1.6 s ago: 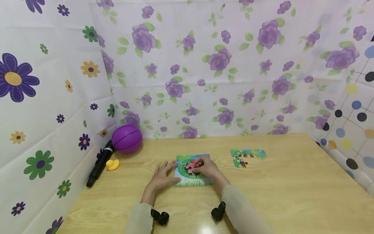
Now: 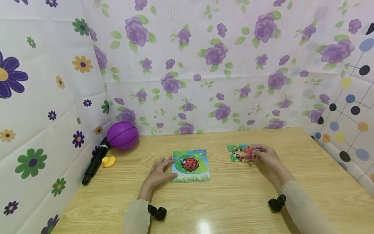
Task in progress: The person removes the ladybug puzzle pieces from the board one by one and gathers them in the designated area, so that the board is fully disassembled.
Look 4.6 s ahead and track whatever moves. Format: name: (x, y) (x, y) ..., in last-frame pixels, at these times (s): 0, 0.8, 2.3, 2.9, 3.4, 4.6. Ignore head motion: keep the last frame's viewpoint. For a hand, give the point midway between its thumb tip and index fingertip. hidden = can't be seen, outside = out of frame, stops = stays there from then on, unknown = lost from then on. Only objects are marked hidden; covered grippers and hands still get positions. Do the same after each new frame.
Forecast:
right hand: (246, 149) (245, 152) (193, 158) (197, 160) (198, 162) (198, 164)

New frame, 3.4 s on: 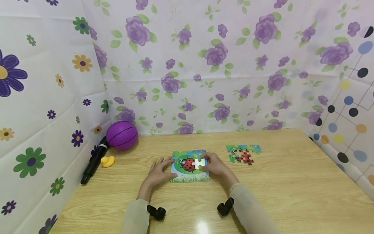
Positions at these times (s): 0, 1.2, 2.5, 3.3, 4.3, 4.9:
green and red side puzzle piece: (200, 163) (202, 162) (234, 149) (262, 156) stops
right hand: (197, 162) (197, 164) (231, 147) (258, 151) (258, 154) (229, 150)

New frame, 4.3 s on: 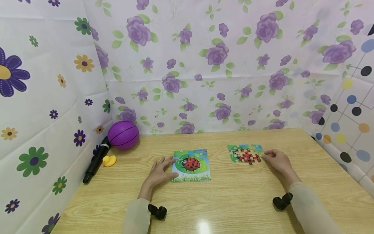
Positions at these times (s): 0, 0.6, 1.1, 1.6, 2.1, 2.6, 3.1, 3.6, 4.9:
pale blue corner puzzle piece: (181, 172) (181, 172) (181, 172) (181, 172) (179, 173) (179, 173) (180, 171) (191, 159) (239, 168)
right hand: (259, 153) (230, 150) (184, 163) (179, 171) (180, 171) (180, 169) (181, 166) (191, 154) (238, 163)

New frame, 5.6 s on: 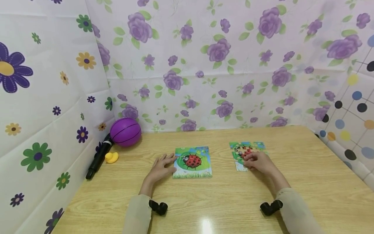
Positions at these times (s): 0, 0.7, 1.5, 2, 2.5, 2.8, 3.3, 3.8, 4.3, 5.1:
pale blue and green edge puzzle piece: (192, 170) (192, 170) (192, 170) (191, 170) (192, 168) (196, 159) (234, 157) (255, 168) stops
right hand: (240, 161) (238, 160) (191, 166) (191, 168) (192, 164) (198, 154) (233, 150) (253, 160) (252, 162) (244, 159)

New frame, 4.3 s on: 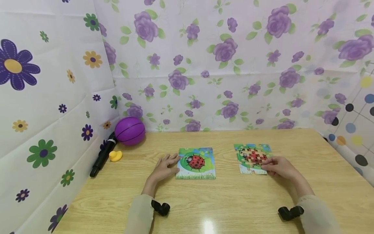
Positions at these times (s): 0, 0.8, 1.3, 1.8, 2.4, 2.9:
right hand: (257, 164) (249, 161) (212, 161) (203, 164) (203, 166) unknown

